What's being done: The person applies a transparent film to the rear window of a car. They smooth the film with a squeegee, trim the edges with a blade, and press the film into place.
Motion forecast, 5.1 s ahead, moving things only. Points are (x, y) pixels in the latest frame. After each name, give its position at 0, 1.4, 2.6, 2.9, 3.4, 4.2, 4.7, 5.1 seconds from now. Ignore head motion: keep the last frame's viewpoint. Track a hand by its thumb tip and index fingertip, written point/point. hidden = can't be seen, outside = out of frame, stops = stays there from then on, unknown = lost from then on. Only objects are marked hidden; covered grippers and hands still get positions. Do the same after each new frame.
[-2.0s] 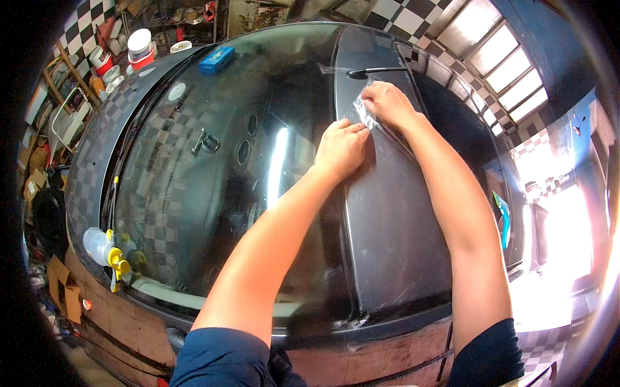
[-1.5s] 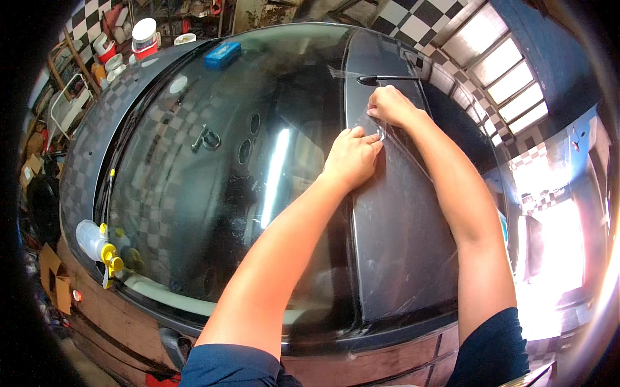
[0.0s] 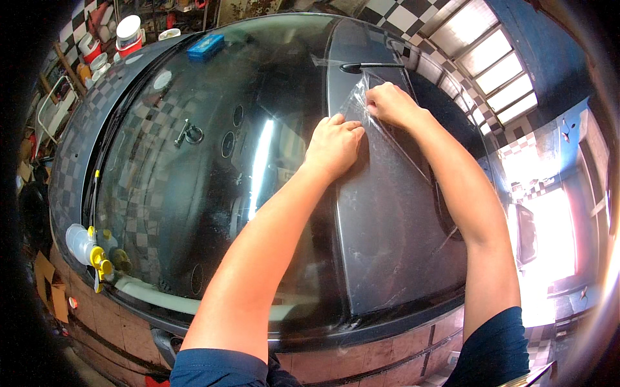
transparent plastic film sheet: (387, 198) (379, 194) (378, 196) (377, 195) (375, 195) (375, 198) (364, 198) (348, 197)
left hand: (354, 139)/(358, 134) (348, 136)/(352, 131) (347, 136)/(349, 133) (347, 134)/(351, 131) (346, 134)/(348, 131) (347, 133)/(350, 130) (340, 94)/(329, 96) (344, 74)/(342, 78)
right hand: (372, 106)/(373, 103) (367, 90)/(366, 82) (365, 91)/(367, 85) (363, 88)/(362, 85) (362, 89)/(361, 84) (363, 89)/(364, 85) (364, 89)/(364, 84) (361, 84)/(362, 80)

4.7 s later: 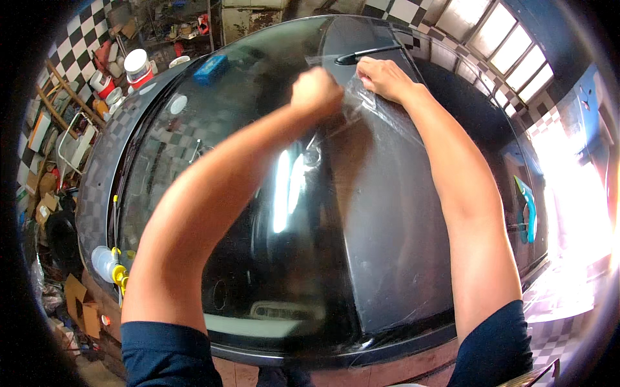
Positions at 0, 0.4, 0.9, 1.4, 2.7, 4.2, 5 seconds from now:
transparent plastic film sheet: (383, 198) (367, 199) (369, 199) (372, 199) (377, 203) stops
left hand: (338, 89)/(328, 94) (342, 69)/(341, 73) (349, 73)/(340, 76) stops
right hand: (364, 80)/(363, 74) (361, 75)/(360, 70) (360, 77)/(357, 71) (361, 82)/(359, 77) (358, 85)/(357, 79) stops

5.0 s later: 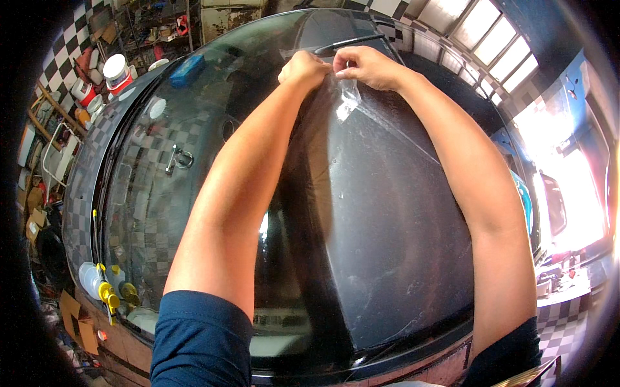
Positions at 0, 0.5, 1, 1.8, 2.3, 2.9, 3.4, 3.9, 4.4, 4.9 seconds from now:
transparent plastic film sheet: (370, 203) (371, 201) (374, 195) (378, 199) (380, 194) (379, 194) (377, 199) (390, 196) stops
left hand: (331, 69)/(320, 67) (327, 71)/(318, 70) (330, 71)/(316, 74) (325, 90)/(318, 93) (323, 91)/(316, 94) (342, 97)/(326, 83) (336, 105)/(335, 96) (342, 107)/(338, 100) stops
right hand: (337, 78)/(337, 72) (345, 72)/(346, 67) (345, 67)/(349, 70) (369, 67)/(371, 58) (392, 65)/(391, 58) (368, 58)/(371, 60) (350, 52)/(356, 46) (358, 51)/(359, 48) (355, 53)/(354, 50) (354, 54)/(361, 58)

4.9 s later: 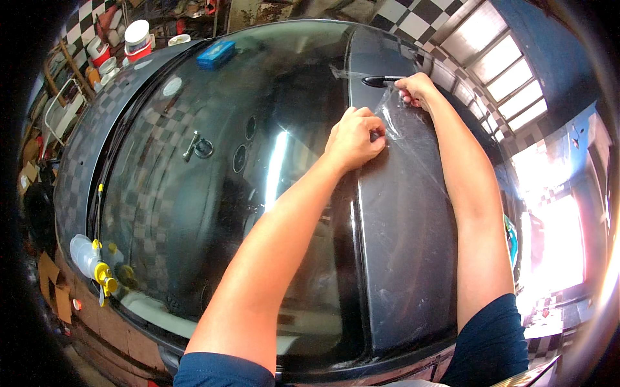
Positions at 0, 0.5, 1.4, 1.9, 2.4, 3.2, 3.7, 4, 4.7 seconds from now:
transparent plastic film sheet: (402, 223) (408, 221) (393, 219) (382, 210) (370, 214) (384, 262) (391, 268) (411, 288) (408, 291)
left hand: (381, 139)/(379, 133) (383, 131)/(371, 108) (327, 107)/(330, 112) (341, 76)/(332, 68) (319, 86)/(307, 93) (297, 314)/(277, 309) (284, 310)/(266, 304) (298, 297)/(309, 305) (295, 312)/(295, 325)
right hand: (393, 85)/(399, 90) (399, 71)/(403, 76) (436, 306)/(444, 294) (400, 364)/(422, 345) (391, 364)/(415, 345) (342, 370)/(348, 360) (323, 364)/(321, 368) (346, 383)/(341, 386) (332, 383)/outside

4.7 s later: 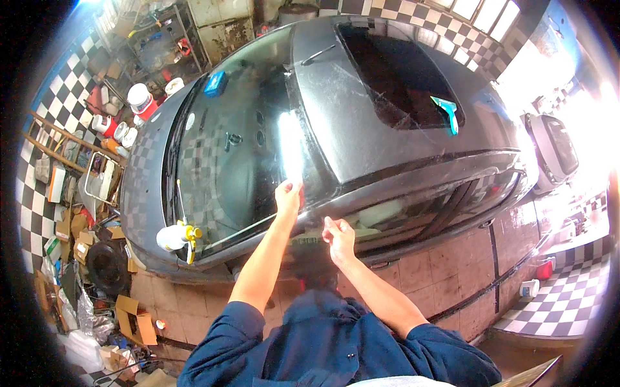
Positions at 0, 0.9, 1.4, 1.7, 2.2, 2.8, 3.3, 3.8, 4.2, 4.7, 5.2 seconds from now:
left hand: (299, 180)/(300, 187) (296, 91)/(295, 96) (283, 75)/(279, 78) (283, 72)/(280, 72) (282, 76)/(281, 78) (292, 71)/(287, 63) (284, 69)/(283, 71) (282, 69)/(281, 71) (278, 85)/(272, 88) (292, 99)/(282, 109) (292, 102)/(289, 107)
right hand: (329, 219)/(331, 227) (328, 232)/(330, 240) (318, 257)/(322, 257) (320, 255)/(322, 255) (322, 256)/(324, 257) (325, 254)/(323, 254) (326, 244)/(323, 246) (328, 238)/(325, 241) (329, 236)/(325, 236) (330, 233)/(330, 242) (330, 232)/(330, 242)

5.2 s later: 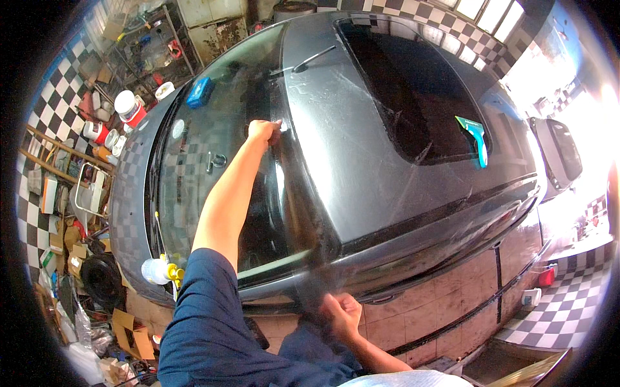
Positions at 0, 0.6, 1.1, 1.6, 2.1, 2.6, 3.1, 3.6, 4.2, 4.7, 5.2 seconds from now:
turquoise squeegee with yellow blade: (477, 136) (477, 136) (477, 136) (466, 128) (446, 108) (346, 135) (316, 115) (342, 57) (312, 115) (384, 73) (344, 74)
left hand: (280, 120)/(277, 127) (280, 127)/(275, 137) (261, 252)/(256, 250) (264, 275)/(264, 280) (265, 266)/(258, 261) (267, 267)/(255, 253) stops
right hand: (327, 296)/(327, 305) (328, 289)/(326, 293) (478, 159)/(494, 145) (470, 141)/(472, 123) (442, 113)/(451, 101) (334, 130)/(357, 126) (317, 116)/(324, 114) (344, 63)/(348, 62) (316, 117)/(316, 112) (375, 68)/(387, 65) (350, 72)/(354, 62)

